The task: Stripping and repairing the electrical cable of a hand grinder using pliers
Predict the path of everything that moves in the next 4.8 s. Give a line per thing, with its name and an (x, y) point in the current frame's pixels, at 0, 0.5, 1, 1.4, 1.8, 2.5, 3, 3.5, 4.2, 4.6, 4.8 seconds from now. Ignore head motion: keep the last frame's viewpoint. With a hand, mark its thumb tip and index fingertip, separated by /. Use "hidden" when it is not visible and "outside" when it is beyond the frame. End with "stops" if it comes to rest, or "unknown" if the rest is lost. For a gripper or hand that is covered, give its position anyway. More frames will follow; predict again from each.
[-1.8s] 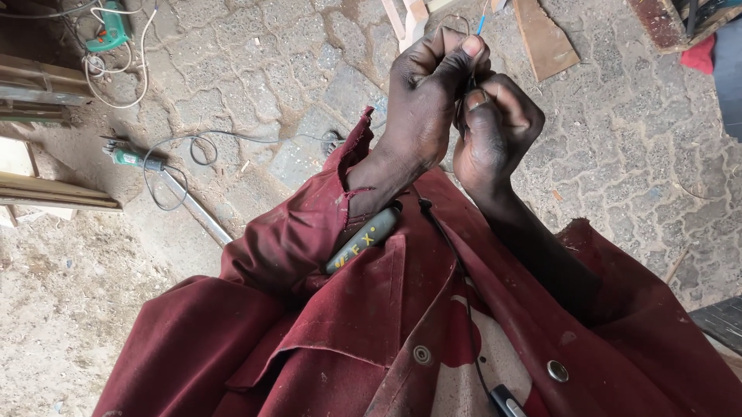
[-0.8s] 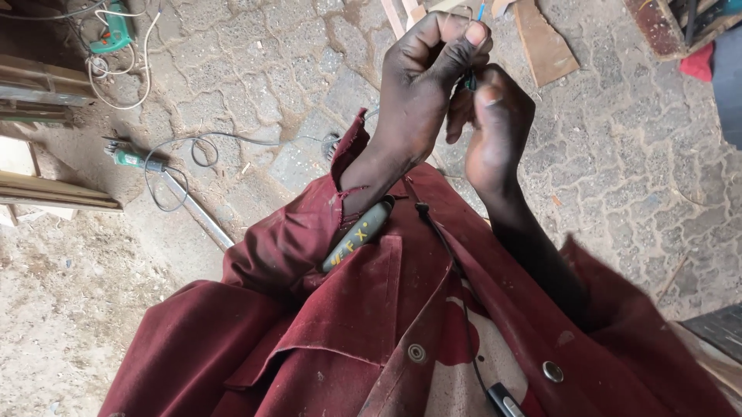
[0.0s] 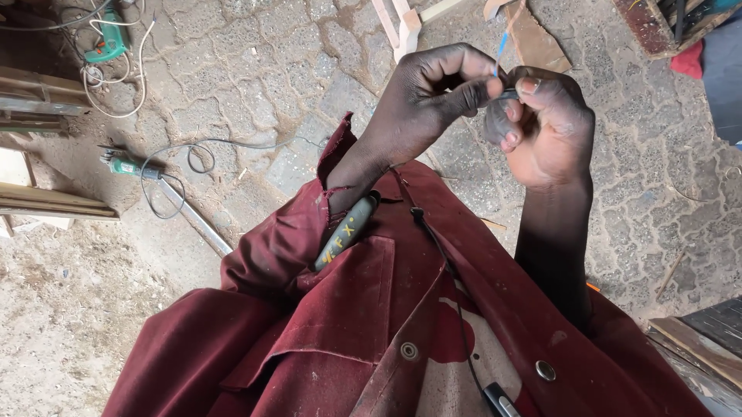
black power cable with blue and brown wires: (500, 88) (482, 79) (474, 76) (456, 82) (485, 96) (490, 103) (479, 109) (481, 89) (443, 91) (437, 103) (441, 107)
left hand: (498, 87)/(498, 87) (484, 65)/(477, 72) (472, 59)/(468, 72) (458, 58)/(456, 70) (487, 80)/(484, 92) (494, 94)/(492, 106) (489, 89)/(487, 103) (484, 58)/(491, 77) (437, 54)/(440, 54) (425, 59)/(430, 60) (434, 58)/(442, 66)
right hand: (519, 88)/(515, 105) (507, 88)/(493, 108) (474, 88)/(476, 108) (451, 98)/(446, 125) (494, 107)/(476, 120) (479, 127)/(479, 139) (482, 117)/(472, 133) (489, 103)/(493, 134) (457, 114)/(458, 141) (451, 134)/(454, 161) (457, 135)/(455, 163)

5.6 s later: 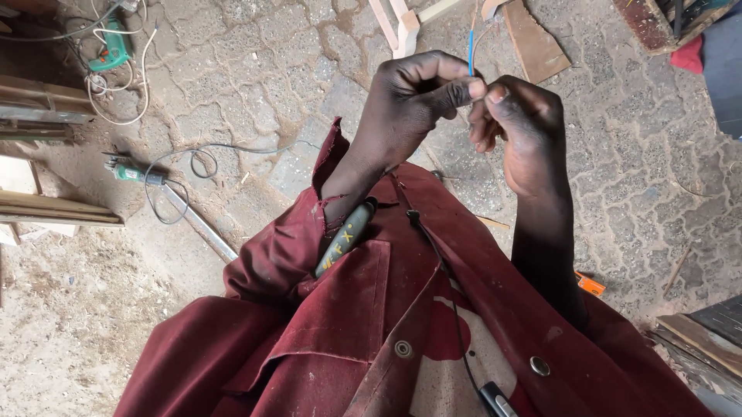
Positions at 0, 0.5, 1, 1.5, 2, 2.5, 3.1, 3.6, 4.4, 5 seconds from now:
black power cable with blue and brown wires: (474, 83) (485, 99) (478, 92) (452, 103) (492, 126) (489, 131) (472, 104) (448, 103) (453, 106) (459, 97)
left hand: (481, 87)/(475, 92) (484, 97)/(473, 101) (480, 83)/(472, 91) (459, 63)/(444, 80) (498, 123)/(491, 106) (497, 134)/(483, 145) (482, 85)/(489, 100) (456, 71)/(463, 73) (437, 69)/(424, 94) (438, 62)/(415, 84)
right hand: (492, 91)/(474, 116) (512, 71)/(492, 82) (523, 70)/(503, 84) (480, 136)/(471, 130) (543, 118)/(525, 120) (528, 79)/(492, 104) (479, 113)/(474, 149) (459, 124)/(456, 169) (473, 102)/(489, 142) (495, 96)/(507, 137)

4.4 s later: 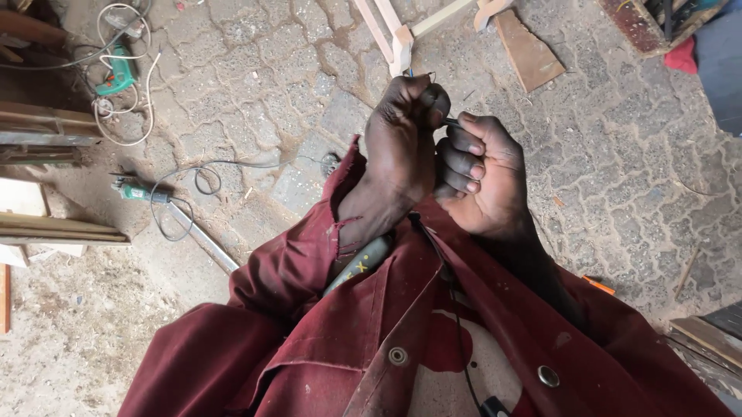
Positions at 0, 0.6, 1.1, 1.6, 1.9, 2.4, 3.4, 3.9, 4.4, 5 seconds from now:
black power cable with blue and brown wires: (445, 119) (450, 110) (483, 80) (402, 77) (329, 59) (359, 84) (419, 88) (419, 90) (418, 94) (436, 112)
pliers with yellow and grey handles: (359, 264) (359, 264) (359, 264) (347, 248) (346, 252) (453, 120) (446, 121) (440, 121) (438, 124) (446, 141)
left hand: (429, 85)/(417, 108) (428, 78)/(408, 99) (483, 81)/(491, 71) (403, 53)/(394, 60) (325, 53)/(323, 57) (353, 79)/(351, 85) (420, 85)/(406, 90) (419, 88)/(410, 94) (418, 92)/(412, 100) (436, 110)/(435, 109)
right hand: (464, 115)/(482, 152) (485, 109)/(499, 147) (511, 68)/(514, 114) (351, 265)/(344, 223) (355, 263)/(360, 239) (465, 161)/(465, 160) (448, 179)/(460, 167) (440, 180)/(447, 151) (435, 181)/(442, 155) (430, 171)/(427, 158)

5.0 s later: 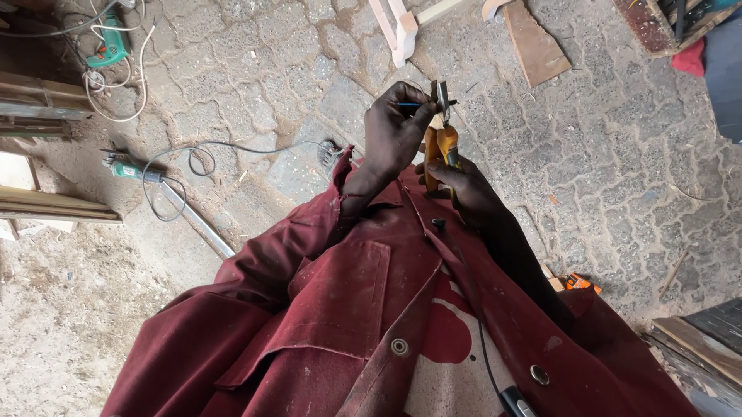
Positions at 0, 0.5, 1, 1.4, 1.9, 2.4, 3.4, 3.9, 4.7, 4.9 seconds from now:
black power cable with blue and brown wires: (434, 105) (433, 101) (433, 103) (425, 105) (433, 119) (427, 118) (411, 121) (416, 112) (427, 121) (435, 130)
pliers with yellow and grey handles: (443, 137) (443, 132) (445, 134) (440, 134) (442, 148) (441, 148) (435, 140) (435, 143) (446, 143) (454, 154)
left hand: (434, 104)/(433, 103) (431, 99)/(427, 102) (432, 100)/(428, 103) (427, 111)/(423, 106) (430, 127)/(432, 118) (425, 124)/(425, 119) (418, 126)/(424, 131) (424, 116)/(424, 124) (427, 119)/(432, 131) (438, 132)/(440, 145)
right hand: (425, 166)/(423, 152) (426, 177)/(413, 149) (425, 167)/(423, 165) (425, 167)/(423, 158) (431, 183)/(429, 177) (427, 180)/(427, 169) (429, 155)/(438, 153) (423, 167)/(419, 164) (427, 162)/(439, 129) (431, 162)/(442, 133)

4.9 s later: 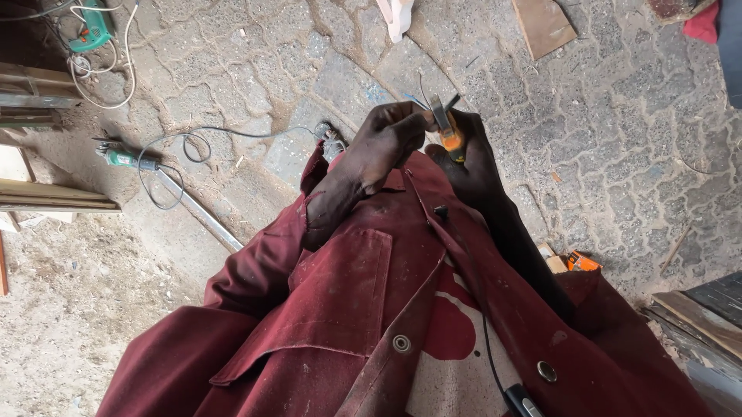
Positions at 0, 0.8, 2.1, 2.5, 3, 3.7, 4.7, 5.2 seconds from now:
black power cable with blue and brown wires: (429, 114) (445, 120) (458, 133) (438, 113) (446, 105) (440, 111) (441, 130) (435, 122)
pliers with yellow and grey handles: (450, 138) (460, 147) (469, 153) (455, 141) (457, 134) (450, 136) (444, 151) (444, 145)
left hand: (432, 116)/(434, 130) (447, 122)/(448, 137) (461, 137)/(461, 151) (443, 123)/(442, 123) (442, 108)/(441, 110) (432, 113)/(435, 108) (429, 131)/(426, 135) (427, 127)/(425, 120)
right hand: (426, 147)/(438, 116) (436, 152)/(443, 147) (450, 148)/(455, 140) (437, 156)/(440, 149) (441, 165)/(471, 172) (437, 161)/(445, 162) (420, 172)/(420, 167) (422, 167)/(423, 170)

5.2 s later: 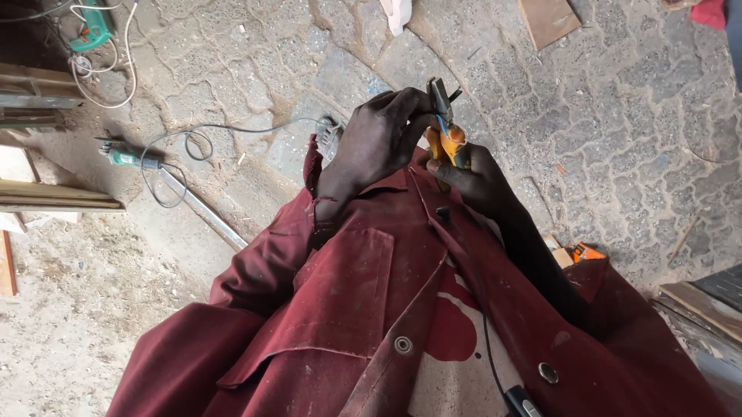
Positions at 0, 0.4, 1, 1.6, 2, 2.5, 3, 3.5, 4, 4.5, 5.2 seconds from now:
black power cable with blue and brown wires: (438, 114) (437, 114) (442, 116) (431, 100) (433, 99) (445, 121) (416, 124) (425, 84) (253, 61) outside outside
pliers with yellow and grey handles: (448, 137) (449, 137) (450, 141) (445, 130) (451, 130) (471, 127) (630, 100) (525, 123) (406, 85) (246, 28) outside
left hand: (430, 119)/(428, 111) (432, 115)/(428, 109) (430, 120)/(428, 119) (422, 115)/(425, 103) (435, 97)/(435, 126) (443, 122)/(449, 133) (405, 125)/(417, 143) (422, 94)/(443, 94) (250, 52)/(257, 64) outside/(14, 41) outside
right hand: (425, 159)/(427, 163) (435, 166)/(430, 161) (431, 160)/(433, 150) (430, 153)/(418, 149) (434, 149)/(431, 126) (463, 123)/(466, 114) (600, 110)/(596, 108) (521, 127)/(503, 125) (403, 106)/(381, 97) (264, 47)/(252, 48) outside

